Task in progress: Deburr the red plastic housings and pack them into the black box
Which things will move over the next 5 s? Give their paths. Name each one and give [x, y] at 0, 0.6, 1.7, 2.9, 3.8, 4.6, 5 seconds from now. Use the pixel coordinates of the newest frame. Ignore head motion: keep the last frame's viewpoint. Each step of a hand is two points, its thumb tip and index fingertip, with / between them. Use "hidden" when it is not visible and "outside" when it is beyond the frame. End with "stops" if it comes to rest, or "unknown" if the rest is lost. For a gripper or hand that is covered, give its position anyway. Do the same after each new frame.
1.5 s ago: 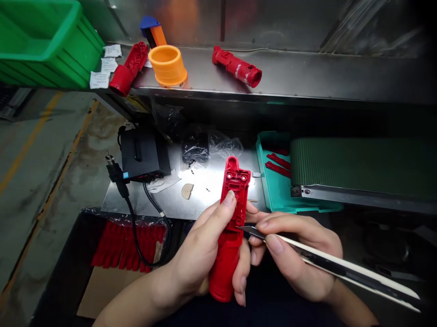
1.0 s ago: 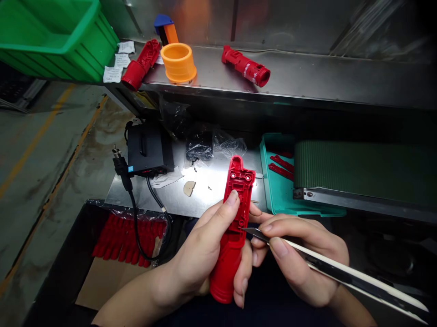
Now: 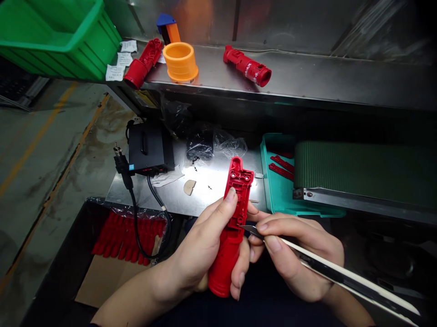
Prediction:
red plastic housing: [231, 228] [230, 228] [227, 227] [227, 228] [205, 203] [195, 212] [189, 209]
white craft knife: [328, 269] [325, 267] [323, 266] [325, 269] [250, 289] [254, 290] [254, 298]
left hand: [230, 188]/[262, 204] [228, 189]/[252, 251] [225, 190]/[261, 221] [221, 190]/[258, 210] [184, 217]/[226, 199] [176, 261]/[205, 201] [171, 267]/[205, 201]
right hand: [267, 237]/[255, 232] [263, 241]/[255, 236] [263, 239]/[255, 236] [265, 238]/[256, 235] [221, 269]/[216, 240] [232, 276]/[218, 254] [227, 279]/[216, 253]

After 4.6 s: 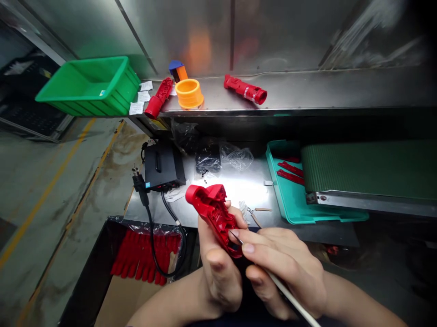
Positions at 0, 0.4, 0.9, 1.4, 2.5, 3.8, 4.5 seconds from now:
red plastic housing: [217, 218] [212, 216] [204, 240] [205, 249] [204, 254] [196, 259] [240, 240]
white craft knife: [277, 282] [277, 288] [332, 290] [329, 283] [329, 282] [332, 295] [337, 248]
left hand: [209, 257]/[223, 208] [206, 261]/[223, 209] [194, 294]/[225, 215] [195, 300]/[233, 218] [200, 283]/[230, 221] [190, 291]/[226, 226] [223, 203]/[265, 251]
right hand: [256, 272]/[241, 251] [251, 276]/[241, 249] [262, 255]/[261, 249] [260, 253]/[254, 250] [260, 251]/[254, 257] [256, 261]/[251, 262] [293, 256]/[275, 241]

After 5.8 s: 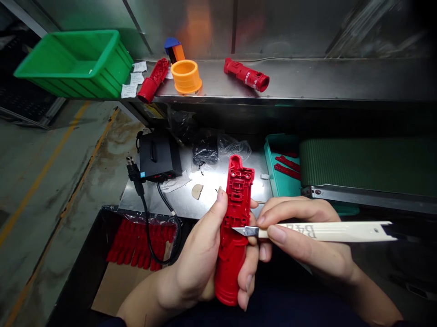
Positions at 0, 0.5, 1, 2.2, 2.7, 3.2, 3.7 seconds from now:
red plastic housing: [234, 229] [232, 230] [190, 213] [185, 238] [187, 238] [181, 244] [180, 267]
white craft knife: [315, 233] [312, 233] [326, 263] [323, 260] [323, 254] [320, 250] [321, 250]
left hand: [218, 192]/[266, 260] [217, 193]/[263, 256] [188, 242]/[218, 195] [188, 279]/[212, 205] [188, 277]/[217, 205] [189, 282]/[208, 207] [193, 296]/[203, 215]
right hand: [267, 232]/[258, 233] [268, 230]/[260, 226] [269, 280]/[277, 246] [251, 252]/[260, 245] [250, 244]/[259, 242] [244, 240]/[253, 241] [247, 243]/[259, 247]

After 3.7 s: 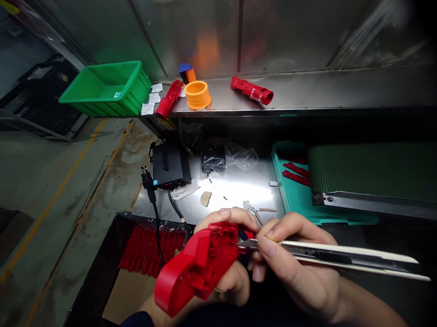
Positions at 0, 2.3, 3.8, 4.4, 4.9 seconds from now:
red plastic housing: [203, 261] [327, 255] [288, 253] [226, 234] [175, 217]
white craft knife: [333, 256] [267, 191] stops
orange plastic piece: hidden [371, 268] [361, 265] [336, 254] hidden
left hand: [216, 285]/[220, 218] [339, 267]/[325, 245] [310, 263]/[288, 251] [228, 238]/[221, 233] [181, 219]/[170, 202]
right hand: [260, 244]/[271, 248] [345, 260]/[343, 254] [335, 248]/[335, 246] [286, 250]/[286, 252] [258, 217]/[263, 216]

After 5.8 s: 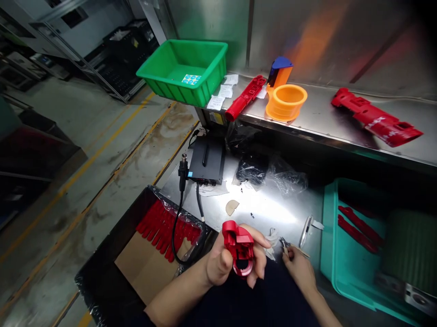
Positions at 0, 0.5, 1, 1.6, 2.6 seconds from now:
red plastic housing: [238, 247] [223, 247] [212, 244] [236, 273] [201, 224]
small metal nippers: [285, 247] [286, 228] [280, 228] stops
white wiping cloth: [271, 243] [271, 243] [266, 238] [255, 292] [257, 229]
left hand: [219, 255]/[263, 238] [205, 258]/[250, 248] [189, 265]/[242, 246] [238, 305]/[250, 258] [195, 214]/[212, 218]
right hand: [283, 252]/[285, 251] [284, 226]/[288, 227] [261, 234]/[265, 237] [267, 284]/[258, 272] [258, 219]/[263, 225]

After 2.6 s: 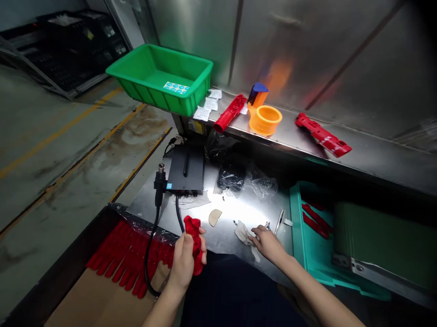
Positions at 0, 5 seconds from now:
red plastic housing: [194, 243] [124, 199]
left hand: [188, 233]/[204, 234] [128, 207]/[125, 222]

